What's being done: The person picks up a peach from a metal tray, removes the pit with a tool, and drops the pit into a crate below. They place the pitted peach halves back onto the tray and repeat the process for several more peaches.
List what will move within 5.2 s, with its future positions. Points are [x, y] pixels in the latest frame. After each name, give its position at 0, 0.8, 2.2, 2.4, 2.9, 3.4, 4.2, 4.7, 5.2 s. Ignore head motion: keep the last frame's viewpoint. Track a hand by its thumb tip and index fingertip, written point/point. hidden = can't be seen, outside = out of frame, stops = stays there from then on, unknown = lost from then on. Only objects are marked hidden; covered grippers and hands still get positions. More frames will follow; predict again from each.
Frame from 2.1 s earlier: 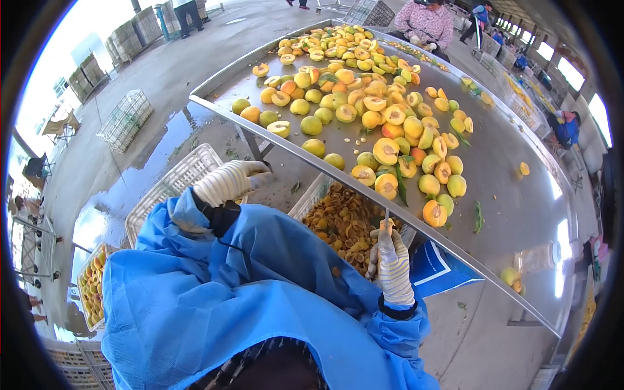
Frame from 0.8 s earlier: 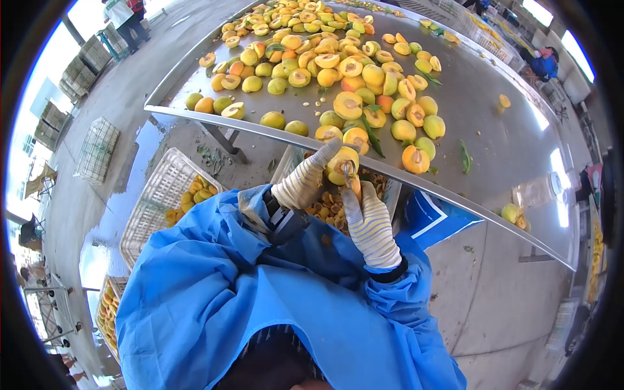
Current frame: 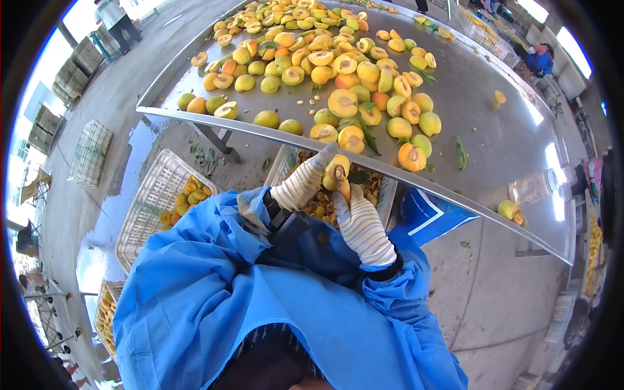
orange-handled pitting tool: [342, 183] [334, 198] [334, 201] [336, 203] [338, 196] [336, 201] [407, 209] [462, 268] [487, 168]
yellow-green peach half: [336, 171] [328, 185] [334, 178] [341, 177] [340, 173] [341, 174] [291, 172] hidden hidden
left hand: [334, 144]/[345, 147] [331, 152]/[343, 165] [334, 150]/[351, 171] [336, 151]/[352, 169] [336, 145]/[353, 163] [333, 149]/[353, 161] [286, 163]/[296, 146] [191, 243]/[188, 241] [242, 255]/[241, 252]
right hand: [337, 196]/[344, 195] [331, 208]/[345, 203] [345, 193]/[330, 213] [342, 191]/[328, 212] [350, 190]/[332, 209] [352, 191]/[333, 211] [392, 226]/[392, 215] [453, 268]/[453, 268] [475, 172]/[479, 167]

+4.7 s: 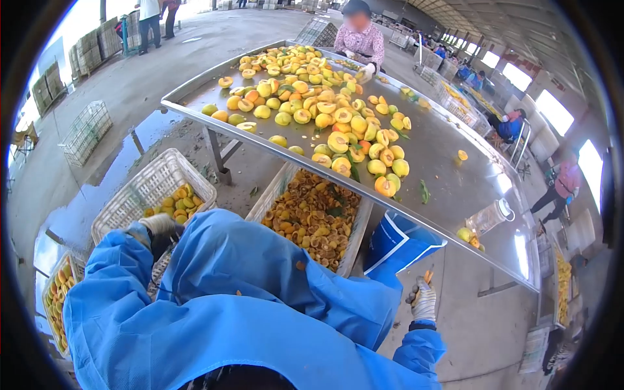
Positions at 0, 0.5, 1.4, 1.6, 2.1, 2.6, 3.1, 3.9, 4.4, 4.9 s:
orange-handled pitting tool: [428, 276] [444, 193] hidden hidden [390, 132] [362, 115] [369, 119] [395, 204] [335, 180] [314, 194]
orange peach half: hidden hidden hidden hidden hidden hidden hidden [339, 110] [317, 164] [311, 179]
heap of peach halves: [331, 107] [331, 107] [331, 107] [331, 107] [324, 115] [323, 109] [320, 116] stops
left hand: [183, 230]/[178, 229] [230, 252]/[227, 252] [239, 246]/[237, 249] [228, 247]/[226, 251] [210, 115]/[213, 118] [285, 82]/[277, 83] [306, 108]/[305, 110] [342, 104]/[340, 104] [313, 134]/[333, 143] [310, 145]/[322, 157]
right hand: [420, 276]/[419, 278] [434, 196]/[438, 194] [382, 135]/[379, 138] [382, 141]/[380, 141] [384, 134]/[386, 134] [357, 117]/[365, 116] [363, 124]/[368, 120] [384, 201]/[391, 199] [322, 189]/[335, 184] [307, 204]/[320, 201]

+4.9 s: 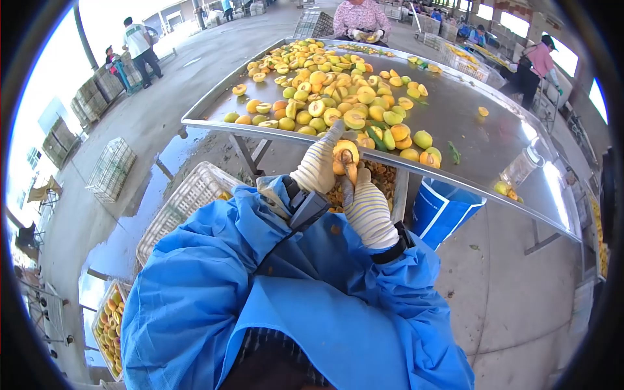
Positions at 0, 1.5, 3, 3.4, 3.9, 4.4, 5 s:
orange-handled pitting tool: [350, 170] [333, 165] [363, 158] [359, 166] [350, 165] [348, 172] [340, 174]
yellow peach half: hidden [315, 106] [315, 106] [320, 117] [327, 136] [342, 159] [342, 165]
left hand: [336, 123]/[350, 134] [334, 134]/[342, 144] [256, 152]/[248, 135] [323, 111]/[327, 101] [327, 130]/[333, 126] [333, 141]/[344, 146] [341, 148]/[349, 155]
right hand: [345, 181]/[357, 176] [333, 166]/[328, 181] [359, 162]/[357, 170] [353, 170]/[352, 175] [346, 171]/[347, 181] [340, 177]/[347, 179] [341, 176]/[335, 190]

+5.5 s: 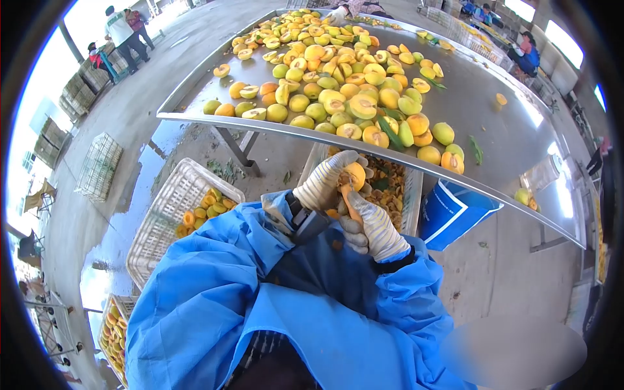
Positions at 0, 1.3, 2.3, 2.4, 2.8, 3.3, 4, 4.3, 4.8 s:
orange-handled pitting tool: [348, 196] [359, 201] [368, 179] [364, 182] [358, 184] [356, 184] [352, 195] [349, 194] [379, 175]
left hand: [352, 151]/[360, 158] [292, 92]/[282, 79] [345, 141]/[361, 145] [341, 142]/[355, 145] [345, 147]/[358, 150] [342, 146]/[357, 151] [353, 147]/[362, 160] [353, 150]/[364, 163] [337, 153]/[335, 149]
right hand: [356, 187]/[343, 210] [351, 208]/[368, 199] [360, 189]/[363, 189] [356, 192]/[364, 191] [348, 193]/[359, 191] [348, 197]/[351, 195] [362, 188]/[350, 212] [358, 188]/[344, 209] [376, 177]/[372, 188]

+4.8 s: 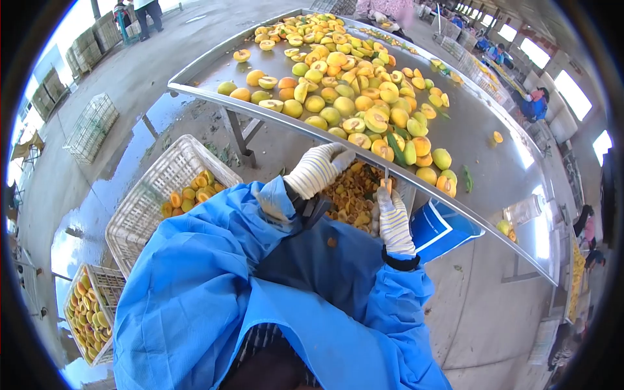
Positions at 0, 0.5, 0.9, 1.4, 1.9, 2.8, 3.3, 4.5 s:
orange-handled pitting tool: [386, 184] [372, 191] [366, 196] [373, 188] [366, 193] [366, 203] [363, 202] [373, 190]
orange peach half: hidden hidden hidden [358, 165] [360, 175] [360, 179] [360, 179] [349, 176]
left hand: [349, 158]/[346, 154] [262, 121]/[259, 106] [309, 89]/[302, 78] [349, 142]/[360, 146] [358, 152]/[368, 156] [362, 156]/[367, 165] [363, 154]/[370, 163] [344, 187]/[358, 158]
right hand: [384, 186]/[377, 195] [365, 200]/[366, 203] [359, 204]/[362, 201] [367, 197]/[363, 199] [359, 201]/[369, 202] [374, 194]/[357, 219] [373, 194]/[355, 216] [366, 197]/[367, 194]

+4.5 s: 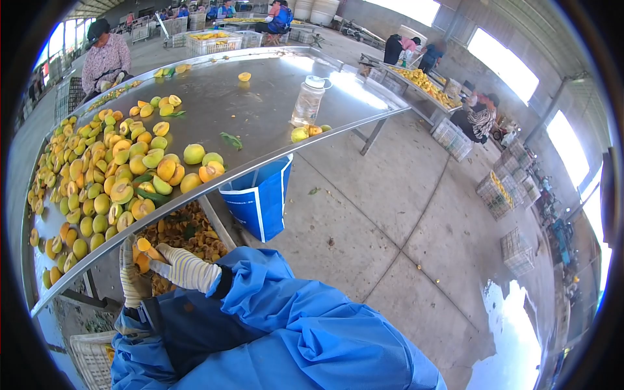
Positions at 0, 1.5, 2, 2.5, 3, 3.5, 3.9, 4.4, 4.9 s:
orange-handled pitting tool: [153, 253] [165, 243] [160, 239] [159, 240] [158, 249] [155, 247] [147, 257] [143, 271] [144, 277]
orange peach half: [141, 256] [154, 266] [153, 259] [91, 332] hidden hidden hidden hidden hidden
orange peach half: hidden hidden hidden hidden hidden [60, 221] [129, 257] [134, 262] [135, 258]
left hand: [150, 264]/[129, 240] [129, 243]/[151, 239] [152, 261]/[149, 238] [98, 337]/[88, 323] [66, 218]/[58, 213] [49, 215]/[57, 212] [108, 248]/[121, 238] [116, 254]/[130, 244] [113, 253]/[133, 243]
right hand: [152, 266]/[156, 258] [166, 253]/[171, 242] [159, 250]/[163, 237] [157, 251]/[162, 244] [154, 262]/[159, 253] [155, 259]/[158, 251] [150, 271]/[157, 263] [144, 274]/[157, 286] [143, 267]/[153, 289]

